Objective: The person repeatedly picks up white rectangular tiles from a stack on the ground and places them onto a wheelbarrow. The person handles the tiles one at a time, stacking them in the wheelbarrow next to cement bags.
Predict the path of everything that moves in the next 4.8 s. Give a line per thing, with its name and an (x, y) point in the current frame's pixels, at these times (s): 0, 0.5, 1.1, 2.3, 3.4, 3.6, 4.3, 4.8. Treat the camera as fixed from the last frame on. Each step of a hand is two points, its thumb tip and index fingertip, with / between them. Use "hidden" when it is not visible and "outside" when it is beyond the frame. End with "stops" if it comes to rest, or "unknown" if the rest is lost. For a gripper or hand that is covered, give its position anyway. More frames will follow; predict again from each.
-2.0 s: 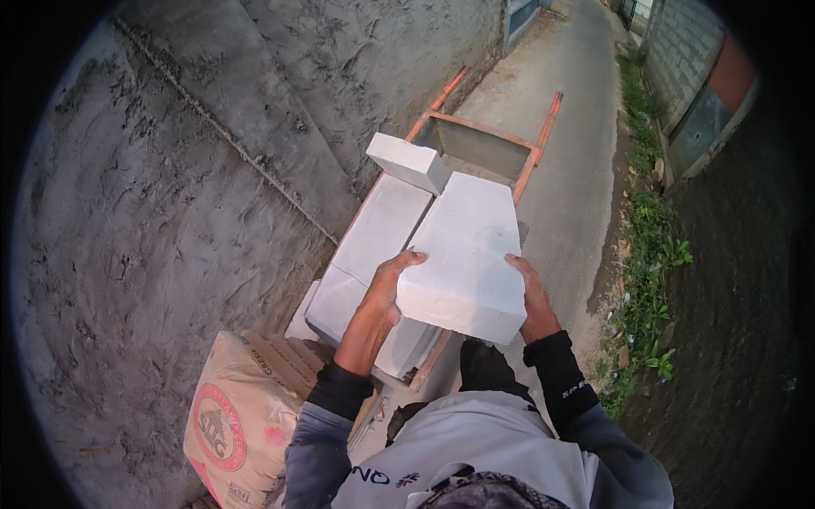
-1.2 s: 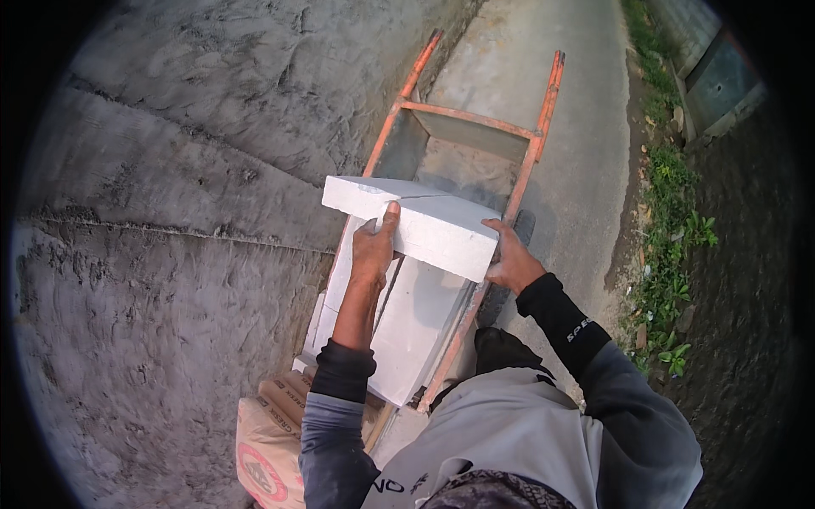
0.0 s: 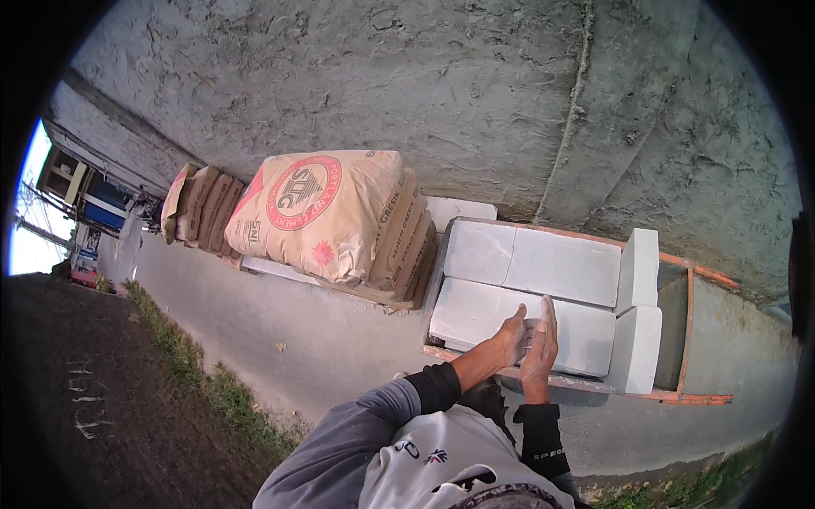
left hand: (525, 308)/(544, 323) (263, 361)/(275, 348) (150, 379)/(161, 378) (114, 332)/(112, 333) (208, 281)/(213, 285) (220, 274)/(224, 278) (187, 224)/(187, 224) (187, 225)/(185, 226)
right hand: (546, 324)/(547, 301) (434, 335)/(434, 335) (266, 321)/(271, 323) (122, 295)/(122, 294) (241, 266)/(245, 269) (243, 264)/(247, 267) (263, 224)/(272, 223) (282, 202)/(290, 195)

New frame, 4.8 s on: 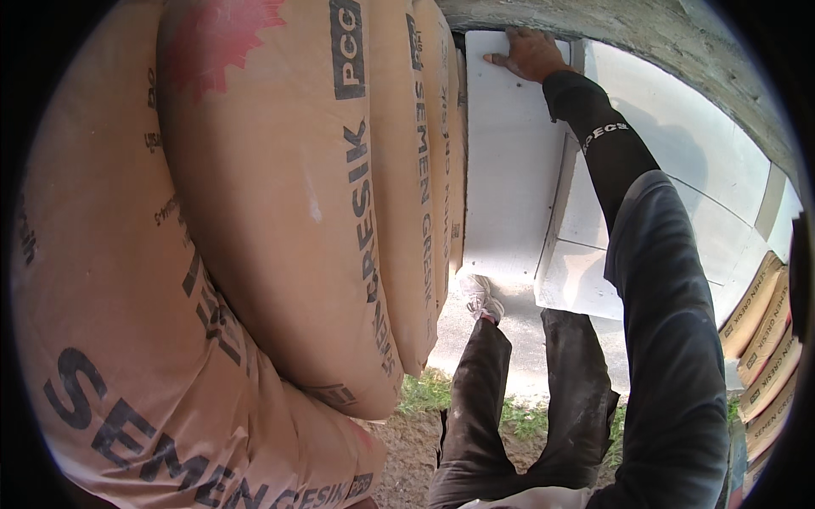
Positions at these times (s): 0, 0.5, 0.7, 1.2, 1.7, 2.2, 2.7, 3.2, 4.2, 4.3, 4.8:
white rectangular block: (509, 159) (508, 171) (504, 205) (498, 239) (486, 226) (485, 230) (482, 347) (464, 340) (497, 434) (511, 436) (622, 471)
left hand: outside/(257, 485) outside/(250, 491) outside/(250, 493) outside (456, 299)/(437, 289) (471, 296)/(442, 285) (420, 426)/(433, 402) (424, 426)/(443, 396) (462, 481)/(466, 464) (480, 482)/(483, 467) (631, 502)/(627, 490)
right hand: (491, 53)/(511, 26) (489, 71)/(507, 50) (492, 116)/(508, 93) (483, 258)/(492, 237) (505, 297)/(516, 281) (507, 310)/(513, 305) (492, 427)/(494, 407) (490, 392)/(493, 366) (501, 501)/(526, 483) (515, 499)/(543, 483) outside/(618, 507)

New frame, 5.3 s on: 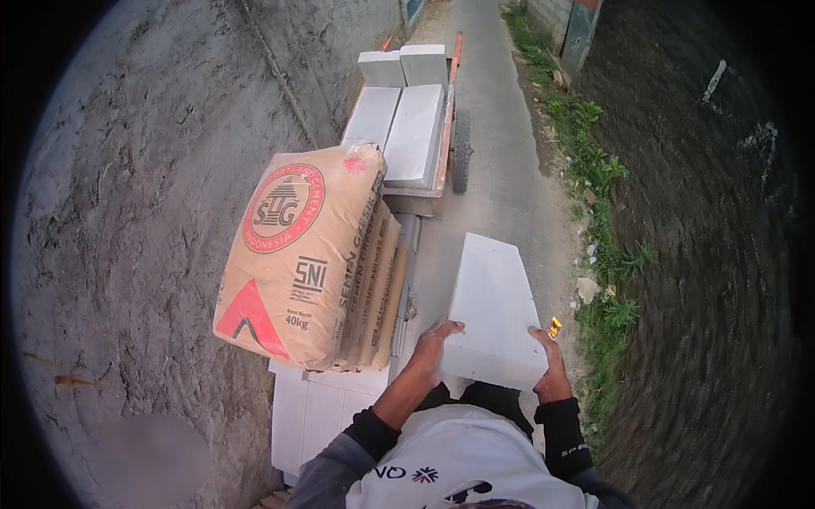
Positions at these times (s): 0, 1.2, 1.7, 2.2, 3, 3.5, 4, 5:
white rectangular block: (494, 312) (480, 37) (480, 24) (470, 17) outside outside (397, 24) (391, 56)
left hand: (461, 326)/(466, 322) (464, 25)/(465, 35) (461, 10)/(463, 25) (448, 6)/(449, 19) outside outside (369, 9)/(372, 14) (385, 54)/(367, 60)
right hand: (538, 328)/(528, 328) (508, 35)/(499, 43) (495, 20)/(490, 28) (490, 29)/(481, 8) outside (433, 2)/outside (409, 32)/(414, 26) (390, 57)/(386, 60)

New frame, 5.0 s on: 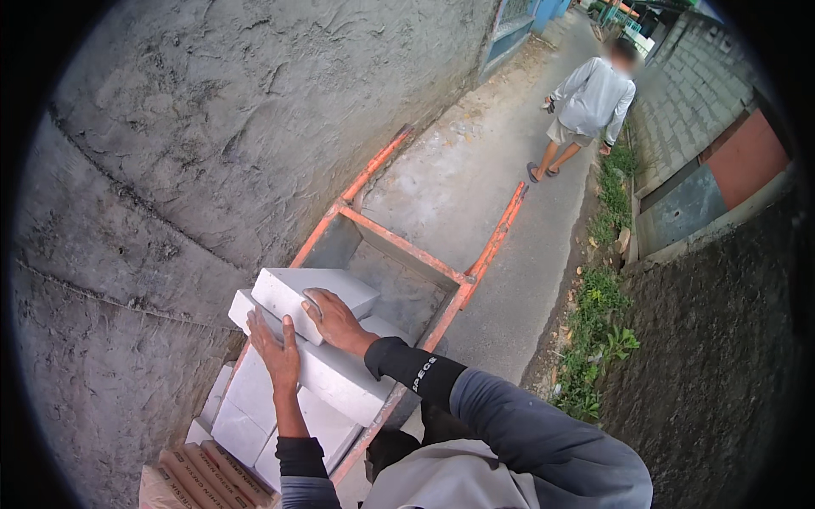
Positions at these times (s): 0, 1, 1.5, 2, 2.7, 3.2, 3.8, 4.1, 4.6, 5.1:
white rectangular block: (315, 295) (316, 296) (288, 296) stops
left hand: (287, 316)/(258, 305) (310, 319)/(289, 301) (295, 312)/(273, 299) (294, 399)/(279, 392) outside outside outside outside outside outside
right hand: (308, 304)/(309, 291) (391, 290)/(392, 298) (386, 300)/(385, 301) (471, 388)/(474, 386) (343, 483)/(346, 479) outside outside outside outside outside

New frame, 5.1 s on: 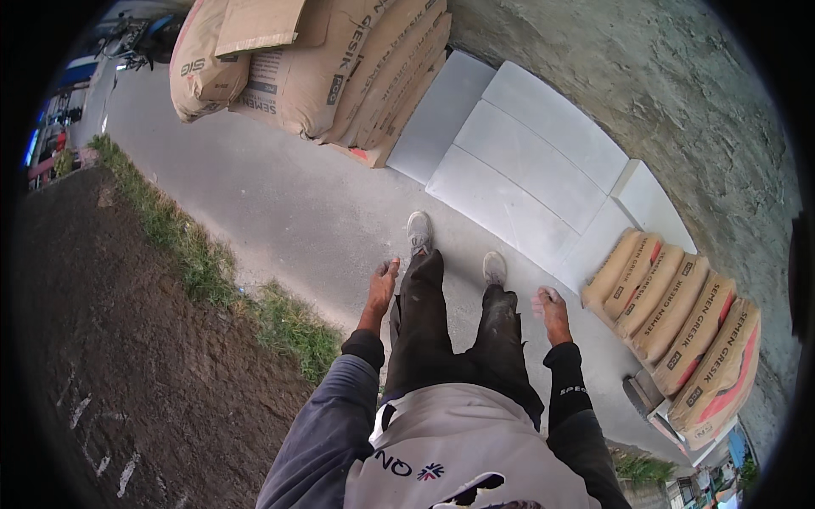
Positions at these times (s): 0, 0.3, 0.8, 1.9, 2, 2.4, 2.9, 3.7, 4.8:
white rectangular block: (503, 210) (503, 210) (500, 210) (475, 239) (479, 243) (493, 253) (496, 280) (551, 423) (631, 479)
left hand: (395, 261)/(393, 264) (428, 197)/(414, 198) (445, 174)/(423, 177) (396, 224)/(390, 230) (394, 228)/(389, 239) (428, 242)/(425, 253) (424, 258)/(422, 265) (582, 404)/(569, 384) (651, 477)/(654, 461)
right hand: (539, 288)/(536, 288) (497, 301)/(493, 304) (492, 263)/(482, 271) (499, 249)/(488, 261) (501, 247)/(496, 264) (517, 251)/(523, 260) (525, 291)/(520, 288) (533, 429)/(533, 418) (605, 485)/(605, 476)

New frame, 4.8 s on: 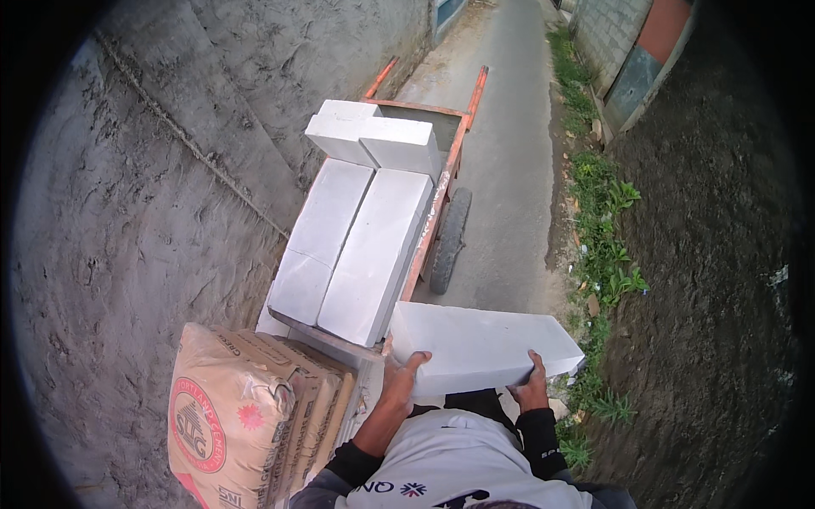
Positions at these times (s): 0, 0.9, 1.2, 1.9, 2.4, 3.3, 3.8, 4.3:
white rectangular block: (481, 349) (416, 73) (398, 77) (407, 103) (409, 118) (408, 135) stops
left hand: (429, 355)/(415, 344) (355, 59)/(335, 88) (354, 33)/(335, 65) (404, 61)/(380, 79) (414, 90)/(389, 109) (425, 125)/(385, 122) (425, 126)/(397, 137) (509, 365)/(512, 374)
right hand: (533, 350)/(524, 349) (472, 73)/(455, 85) (436, 78)/(418, 94) (430, 113)/(430, 141) (415, 124)/(401, 131) (424, 143)/(414, 147) (442, 117)/(434, 126) (404, 111)/(389, 106)

